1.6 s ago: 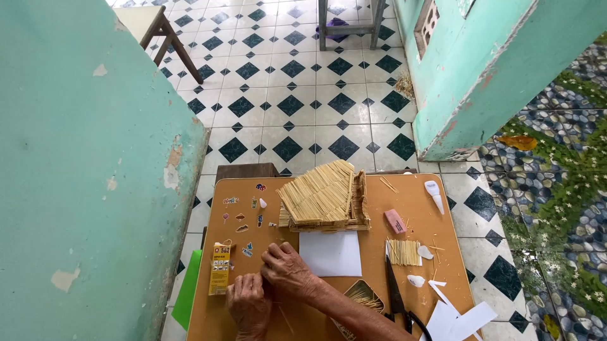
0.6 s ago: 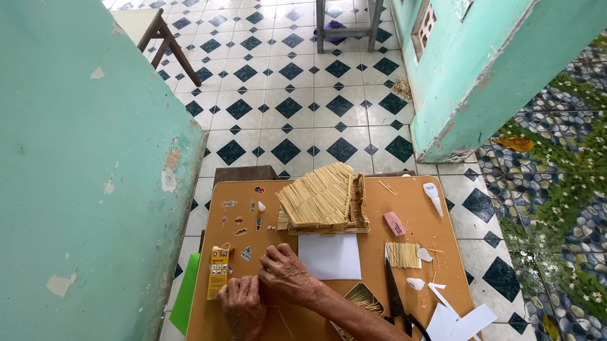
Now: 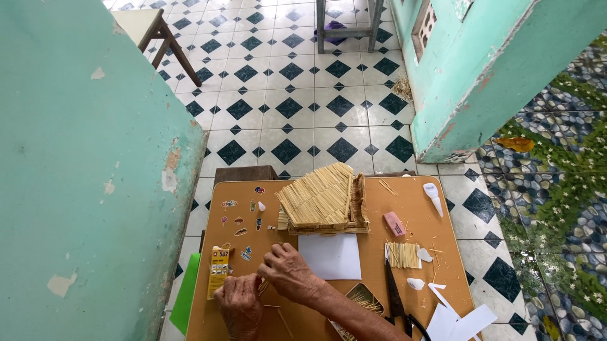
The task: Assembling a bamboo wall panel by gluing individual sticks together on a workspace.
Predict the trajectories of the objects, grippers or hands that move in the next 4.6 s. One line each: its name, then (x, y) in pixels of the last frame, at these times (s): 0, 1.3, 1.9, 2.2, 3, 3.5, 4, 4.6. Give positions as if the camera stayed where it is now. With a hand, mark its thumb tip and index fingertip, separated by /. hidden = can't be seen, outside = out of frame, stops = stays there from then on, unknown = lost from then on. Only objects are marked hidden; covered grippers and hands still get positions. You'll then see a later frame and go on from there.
bunch of thin bamboo sticks: (263, 286) (277, 290) (279, 290) (278, 290) (283, 284) (283, 276) (295, 278) (298, 278)
left hand: (254, 276)/(254, 276) (283, 289)/(281, 288) (285, 292)/(283, 287) (286, 293)/(284, 285) (287, 290)/(284, 284) (285, 288)/(290, 282) (297, 291)/(306, 292) (300, 292)/(307, 299)
right hand: (270, 273)/(265, 269) (275, 286)/(281, 286) (279, 288)/(284, 288) (277, 289)/(280, 285) (282, 282)/(283, 281) (287, 285)/(281, 266) (296, 283)/(294, 282) (298, 283)/(295, 283)

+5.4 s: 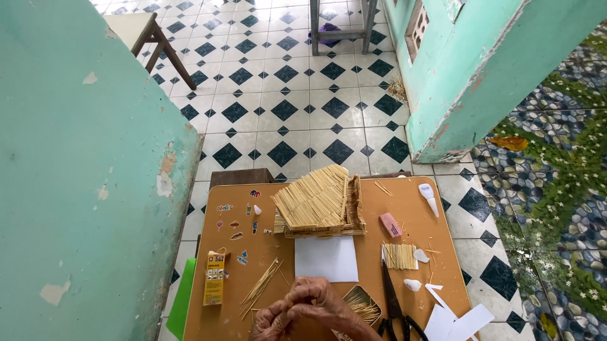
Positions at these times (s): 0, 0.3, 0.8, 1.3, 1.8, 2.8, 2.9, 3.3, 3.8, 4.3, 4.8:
bunch of thin bamboo sticks: hidden hidden hidden (295, 287) (317, 273) (270, 278) (266, 279) stops
left hand: (294, 310)/(299, 296) (288, 302)/(295, 299) (287, 303)/(284, 285) (291, 292)/(286, 274) (316, 287)/(318, 285) (284, 297)/(288, 294) (262, 291)/(261, 286) (252, 290)/(251, 285) (262, 286)/(260, 287) (358, 326)/(342, 299) (346, 314)/(343, 310)
right hand: (287, 312)/(284, 309) (282, 299)/(284, 297) (284, 297)/(283, 291) (298, 288)/(297, 294) (310, 281)/(312, 283) (307, 294)/(302, 280) (319, 286)/(314, 276) (332, 288)/(330, 279) (357, 305)/(353, 299) (361, 307)/(364, 306) (360, 304)/(356, 298)

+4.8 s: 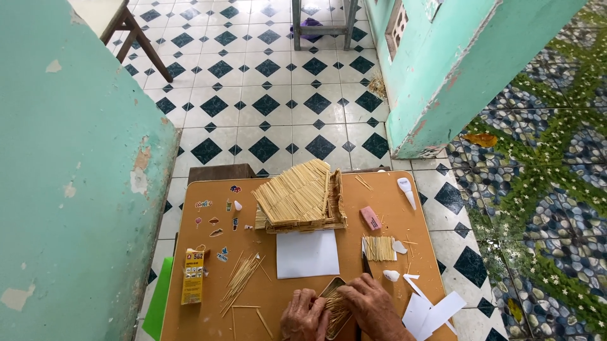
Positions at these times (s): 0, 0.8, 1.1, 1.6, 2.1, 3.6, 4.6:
left hand: (327, 307)/(324, 303) (327, 309)/(321, 303) (323, 306)/(319, 305) (328, 313)/(323, 308) (330, 323)/(323, 302) (330, 323)/(324, 301) (325, 315)/(324, 305)

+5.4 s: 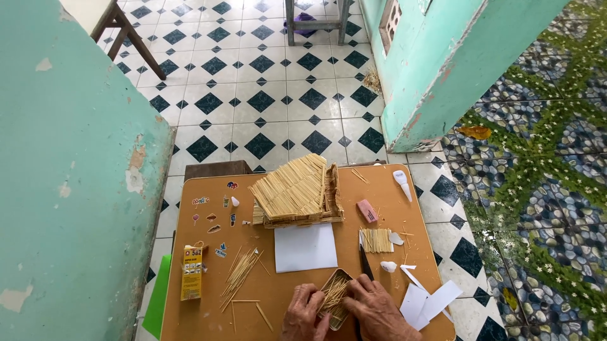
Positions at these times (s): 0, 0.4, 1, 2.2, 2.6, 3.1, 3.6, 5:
small bundle of bamboo sticks: hidden (316, 305) hidden hidden hidden (334, 294) hidden (340, 292)
left hand: (327, 314)/(323, 296) (317, 313)/(316, 298) (321, 308)/(325, 307) (316, 304)/(319, 300) (320, 317)/(326, 291) (340, 298)/(337, 294) (345, 308)/(340, 296) (337, 304)/(344, 301)
right hand: (349, 310)/(344, 303) (322, 308)/(322, 297) (327, 312)/(328, 301) (324, 311)/(323, 308) (334, 298)/(335, 299) (337, 296)/(336, 296) (335, 305)/(336, 294) (338, 299)/(337, 285)

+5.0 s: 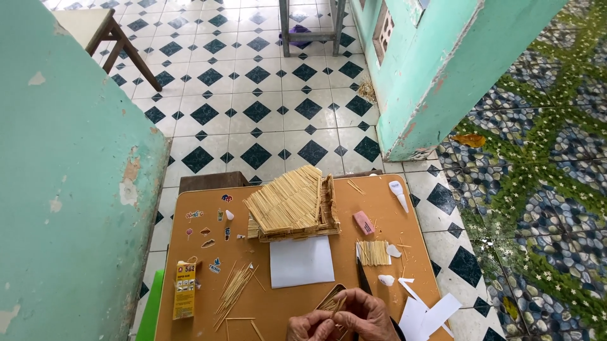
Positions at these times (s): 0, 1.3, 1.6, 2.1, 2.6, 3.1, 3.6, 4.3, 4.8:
left hand: (334, 320)/(342, 317) (312, 313)/(317, 308) (312, 315)/(317, 309) (312, 314)/(317, 309) (313, 312)/(319, 308) (312, 313)/(319, 309) (308, 311)/(314, 305) (324, 315)/(324, 310) (342, 321)/(337, 315)

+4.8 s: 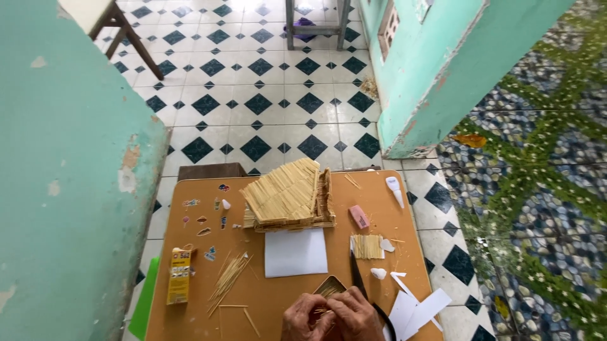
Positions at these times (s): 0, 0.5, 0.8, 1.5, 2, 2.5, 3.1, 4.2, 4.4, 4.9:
small bundle of bamboo sticks: hidden hidden hidden hidden hidden (330, 300) (324, 262) (321, 213) (322, 217) (325, 222)
left hand: (333, 310)/(328, 304) (328, 304)/(328, 304) (327, 303)/(327, 303) (336, 316)/(333, 299) (309, 299)/(314, 292) (329, 306)/(328, 292) (323, 270)/(328, 266) (325, 215)/(332, 213) (325, 219)/(330, 222) (330, 223)/(337, 228)
right hand: (327, 310)/(327, 300) (328, 305)/(326, 298) (329, 304)/(324, 297) (329, 302)/(324, 295) (329, 300)/(326, 289) (334, 306)/(331, 294) (328, 273)/(327, 286) (330, 226)/(325, 237) (338, 224)/(329, 243) (340, 214)/(320, 195)

